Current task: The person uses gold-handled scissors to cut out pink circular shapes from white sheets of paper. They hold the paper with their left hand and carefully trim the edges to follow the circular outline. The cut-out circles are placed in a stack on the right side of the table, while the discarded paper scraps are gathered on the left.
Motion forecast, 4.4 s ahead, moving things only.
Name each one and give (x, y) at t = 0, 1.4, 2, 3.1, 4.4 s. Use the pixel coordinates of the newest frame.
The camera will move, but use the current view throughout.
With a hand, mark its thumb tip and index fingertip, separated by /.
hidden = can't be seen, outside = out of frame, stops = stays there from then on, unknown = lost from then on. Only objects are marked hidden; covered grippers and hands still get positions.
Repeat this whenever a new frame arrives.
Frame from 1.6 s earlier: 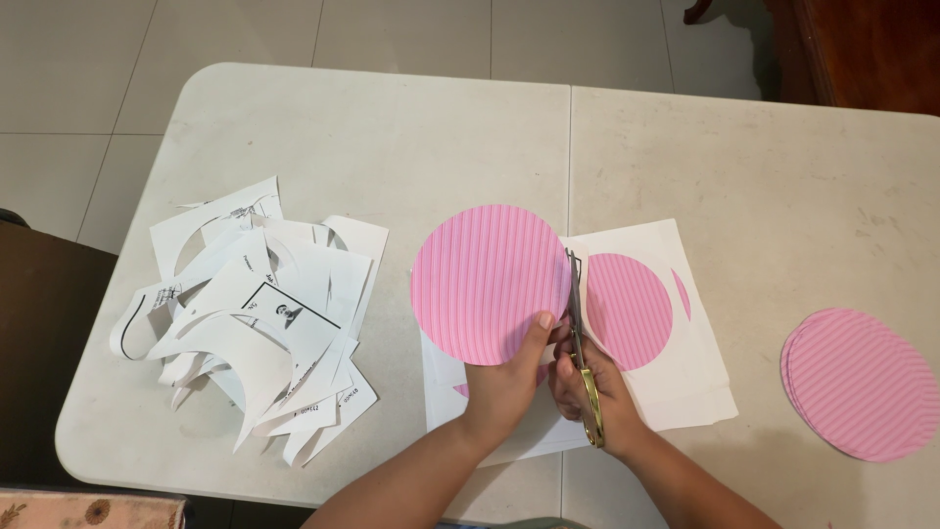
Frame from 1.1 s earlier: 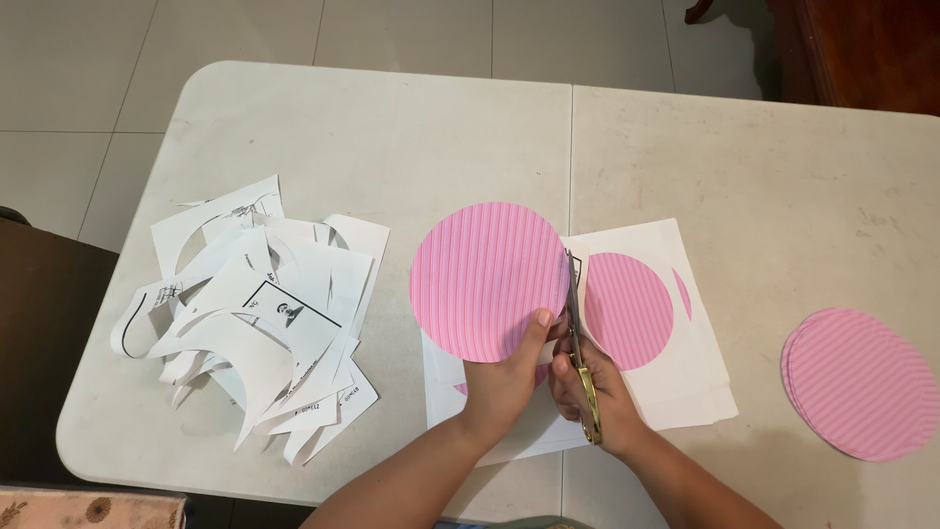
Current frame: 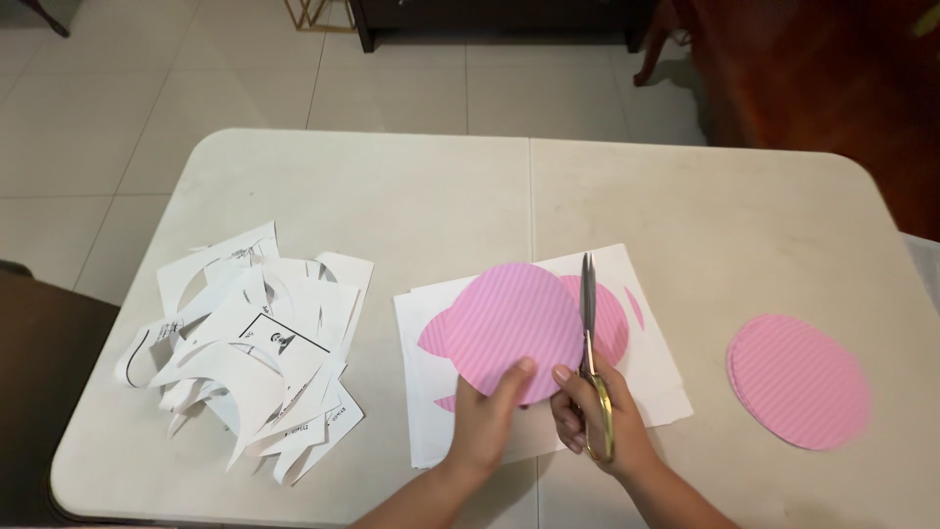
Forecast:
gold-handled scissors: (589, 350) (843, 449) (608, 385) (437, 381) (492, 358)
pink striped paper circle: (514, 332) (817, 386) stops
white paper scrap with black print: hidden (602, 357) (519, 358) (321, 354) (273, 358)
left hand: (523, 361)/(516, 339) (780, 406)/(771, 391) (546, 426)/(490, 343) (300, 354)/(269, 336) (449, 341)/(411, 293)
right hand: (560, 369)/(564, 383) (801, 454)/(802, 452) (587, 402)/(586, 395) (421, 408)/(420, 395) (488, 386)/(484, 357)

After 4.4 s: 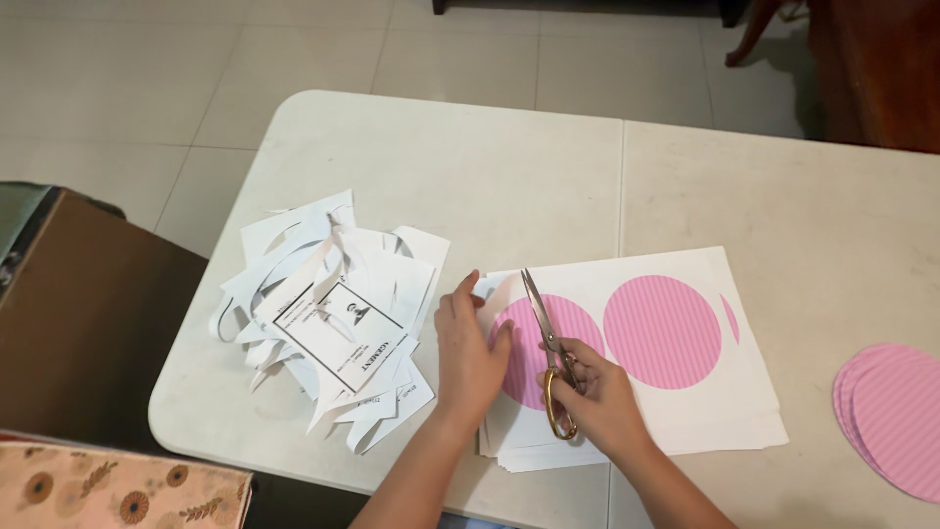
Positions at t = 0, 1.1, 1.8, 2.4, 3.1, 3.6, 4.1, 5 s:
gold-handled scissors: (551, 350) (645, 475) (643, 468) (641, 462) (641, 458) (638, 449) (634, 436) (644, 428)
white sheet with pink circle print and hole marks: (609, 353) (564, 297) (562, 286) (585, 311) (608, 339) (601, 332) (543, 354) (550, 392)
white half sheet with pink circle: hidden hidden hidden hidden hidden hidden (655, 339) (679, 381)
left hand: (508, 329)/(472, 276) (478, 334)/(466, 322) (474, 342)/(460, 328) (493, 348)/(479, 330) (504, 359)/(494, 344) (508, 361)/(498, 344) (510, 369)/(503, 352) (518, 396)/(515, 369)
right hand: (546, 378)/(541, 347) (660, 493)/(625, 484) (654, 490)/(615, 476) (639, 478)/(609, 471) (650, 471)/(604, 473) (635, 456)/(600, 458) (634, 450)/(604, 440) (642, 438)/(613, 438)

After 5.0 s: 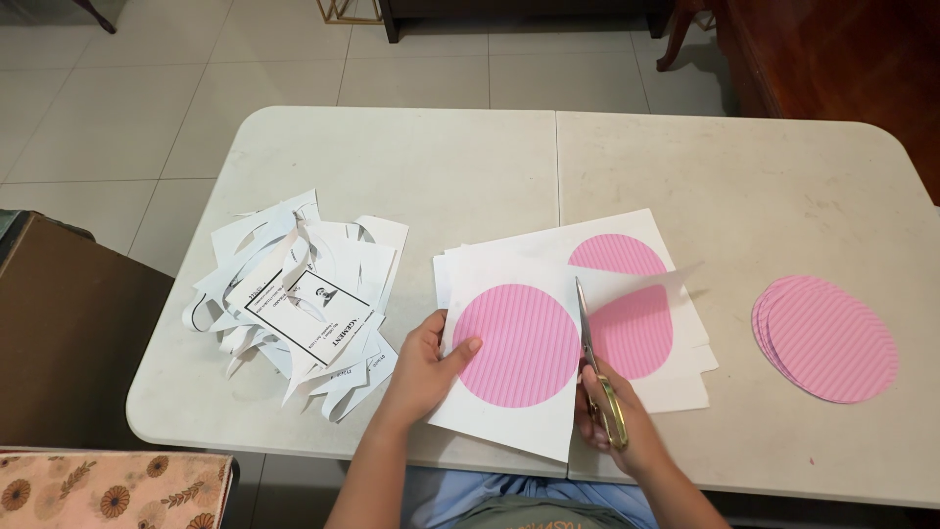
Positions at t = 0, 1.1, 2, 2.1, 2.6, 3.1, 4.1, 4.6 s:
gold-handled scissors: (590, 360) (619, 291) (623, 266) (596, 276) (569, 289) stops
white sheet with pink circle print and hole marks: (514, 347) (532, 310) (515, 207) (494, 195) (516, 205) (515, 208) stops
left hand: (478, 339)/(475, 320) (469, 259)/(486, 243) (510, 250)/(503, 258) (493, 239)/(490, 237) (525, 256)/(519, 255) (530, 262)/(525, 260) (533, 264)/(530, 262) (534, 265)/(534, 267)
right hand: (588, 366)/(567, 375) (585, 300)/(593, 282) (595, 269)/(593, 273) (584, 273)/(569, 287) (557, 296)/(542, 301) (558, 295)/(543, 300) stops

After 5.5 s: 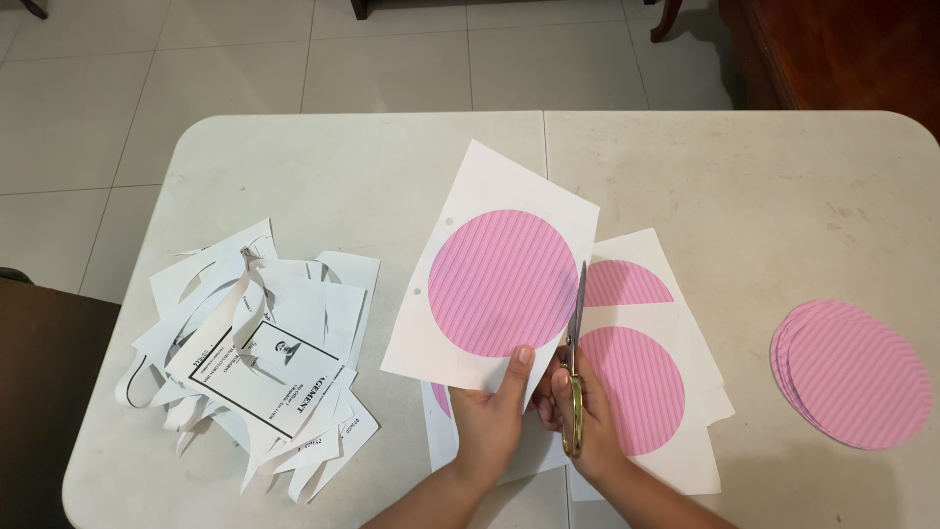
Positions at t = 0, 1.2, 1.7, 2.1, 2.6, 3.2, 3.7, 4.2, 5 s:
gold-handled scissors: (573, 357) (591, 298) (601, 290) stops
white sheet with pink circle print and hole marks: (499, 282) (506, 210) (523, 214) (524, 217) (527, 220) (531, 220) (527, 217) (531, 209) (537, 212)
left hand: (524, 350)/(528, 348) (515, 287)/(508, 264) (534, 287)/(530, 284) (536, 290)/(536, 294) (539, 294)/(535, 292) (539, 294)/(530, 284) (535, 289)/(523, 275) (519, 280)/(515, 293) (526, 284)/(521, 297)
right hand: (564, 369)/(540, 355) (583, 311)/(563, 313) (600, 303)/(568, 307) (595, 306)/(569, 304) (597, 304)/(573, 308) (604, 309)/(582, 313) (600, 308)/(582, 313) (598, 307)/(576, 310) (605, 305)/(584, 309)

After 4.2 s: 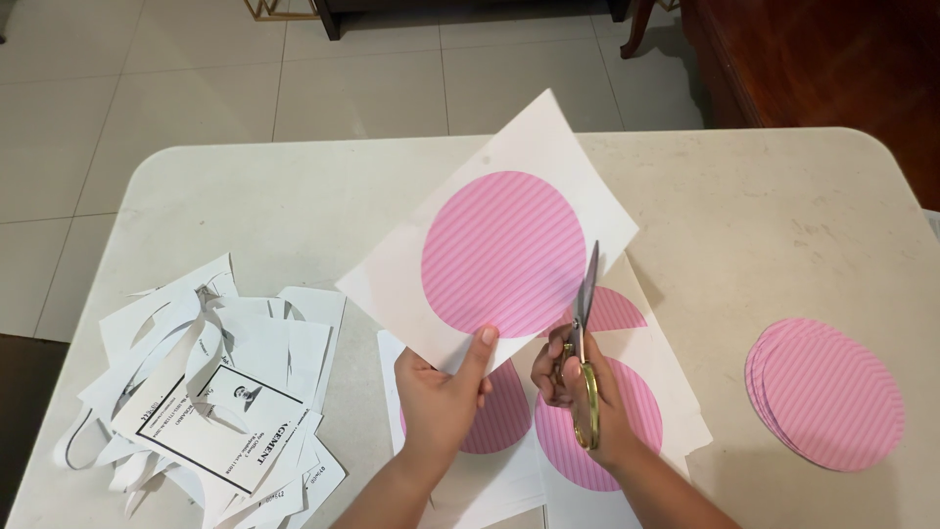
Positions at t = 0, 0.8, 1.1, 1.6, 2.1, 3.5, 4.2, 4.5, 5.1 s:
gold-handled scissors: (579, 338) (583, 332) (583, 332) (584, 334) (590, 332) (556, 361) stops
white sheet with pink circle print and hole marks: (499, 251) (505, 254) (502, 253) (502, 252) (508, 258) (466, 287) (465, 301) (464, 302) (456, 297)
left hand: (489, 329)/(485, 341) (496, 333)/(492, 345) (490, 329)/(486, 339) (482, 323)/(479, 326) (484, 327)/(479, 329) (501, 347)/(506, 342) (509, 353)/(526, 365) (509, 352)/(528, 364) (500, 349)/(515, 349)
right hand: (573, 354)/(551, 354) (580, 352)/(559, 353) (575, 353)/(559, 353) (578, 349)/(560, 353) (584, 347)/(566, 353) (541, 376)/(531, 383) (553, 381)/(534, 382) (553, 381)/(533, 377) (541, 379)/(523, 375)

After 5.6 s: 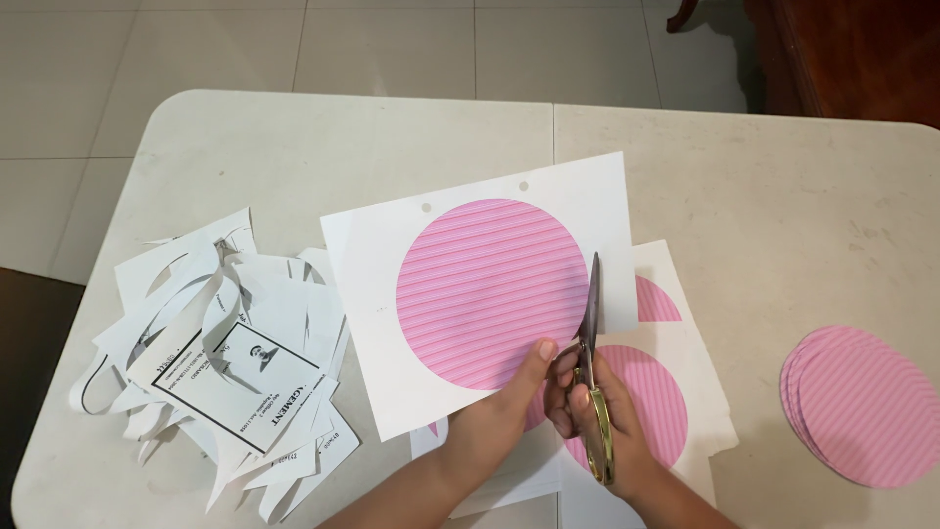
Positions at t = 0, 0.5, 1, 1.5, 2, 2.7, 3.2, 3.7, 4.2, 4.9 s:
left hand: (546, 353)/(550, 347) (541, 351)/(544, 340) (541, 347)/(544, 341) (537, 346)/(542, 337) (532, 337)/(535, 325) (544, 344)/(541, 332) (542, 346)/(540, 336) (537, 340)/(536, 325) (548, 349)/(545, 336) (543, 346)/(543, 328)
right hand: (575, 383)/(559, 382) (575, 388)/(554, 385) (569, 382)/(556, 383) (569, 382)/(546, 373) (562, 383)/(537, 369) (574, 379)/(558, 377) (573, 376)/(551, 371) (567, 381)/(547, 367) (580, 375)/(560, 372) (578, 374)/(554, 370)

